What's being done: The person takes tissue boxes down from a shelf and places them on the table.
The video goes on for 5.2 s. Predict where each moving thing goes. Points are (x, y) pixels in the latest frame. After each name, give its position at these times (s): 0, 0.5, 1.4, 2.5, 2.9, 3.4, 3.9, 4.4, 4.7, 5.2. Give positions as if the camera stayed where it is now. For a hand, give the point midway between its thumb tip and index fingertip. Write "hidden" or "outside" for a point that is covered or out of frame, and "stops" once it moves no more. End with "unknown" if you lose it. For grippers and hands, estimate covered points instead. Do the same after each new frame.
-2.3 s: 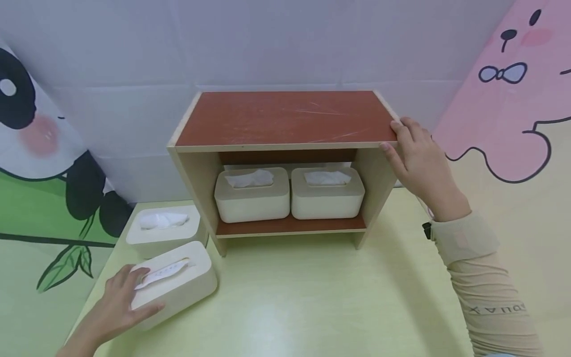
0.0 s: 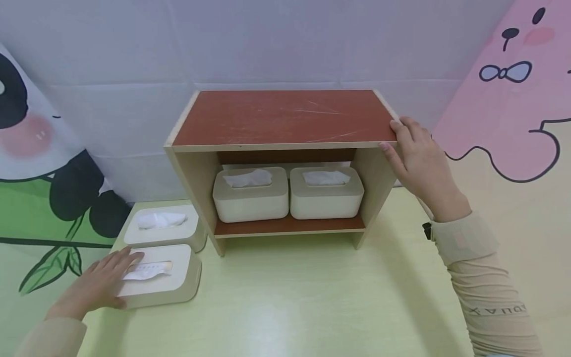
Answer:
cream tissue box: (153, 276) (156, 289) (145, 267) stops
left hand: (129, 278) (126, 285) (188, 265) (238, 206) (240, 191) (241, 184) (242, 179) (246, 183) stops

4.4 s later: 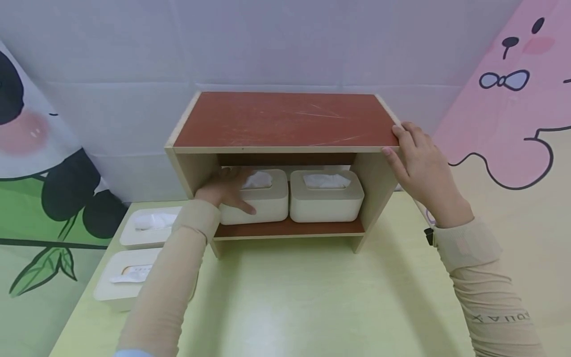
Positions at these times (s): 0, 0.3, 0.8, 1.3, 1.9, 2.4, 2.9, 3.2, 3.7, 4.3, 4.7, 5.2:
cream tissue box: (251, 196) (251, 196) (251, 196) (251, 197) (253, 200) (253, 205) (252, 211) (251, 216) (257, 237) (251, 253) (249, 276) (241, 290)
left hand: (248, 189) (246, 190) (246, 190) (247, 192) (247, 195) (246, 200) (246, 209) (245, 215) (249, 236) (244, 255) (242, 275) (237, 288)

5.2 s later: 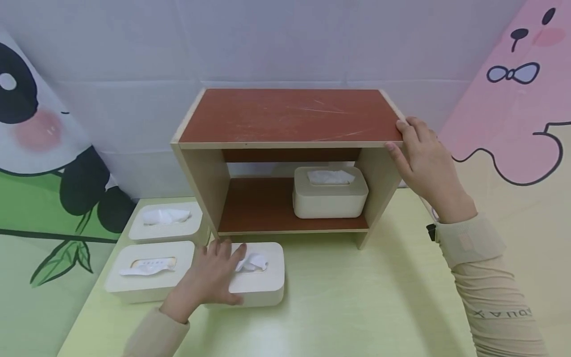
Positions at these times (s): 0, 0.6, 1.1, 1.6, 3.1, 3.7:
left hand: (236, 272) (236, 270) (237, 272) (238, 272) (288, 205) (303, 187)

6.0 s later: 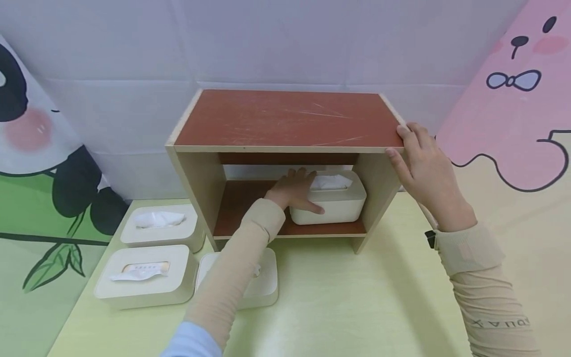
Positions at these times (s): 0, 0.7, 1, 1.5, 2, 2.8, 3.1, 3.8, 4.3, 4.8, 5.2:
cream tissue box: hidden (328, 197) (328, 197) (328, 199) (326, 205) (332, 220) (337, 230) (346, 253) (344, 269) (338, 272) (336, 272)

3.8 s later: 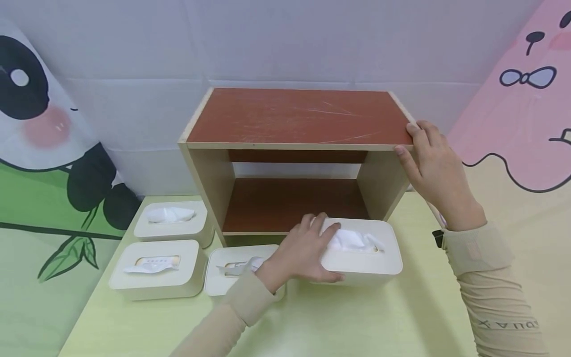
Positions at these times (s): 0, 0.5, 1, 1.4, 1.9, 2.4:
cream tissue box: (353, 251) (351, 267) (345, 270) stops
left hand: (332, 250) (332, 265) (328, 268) stops

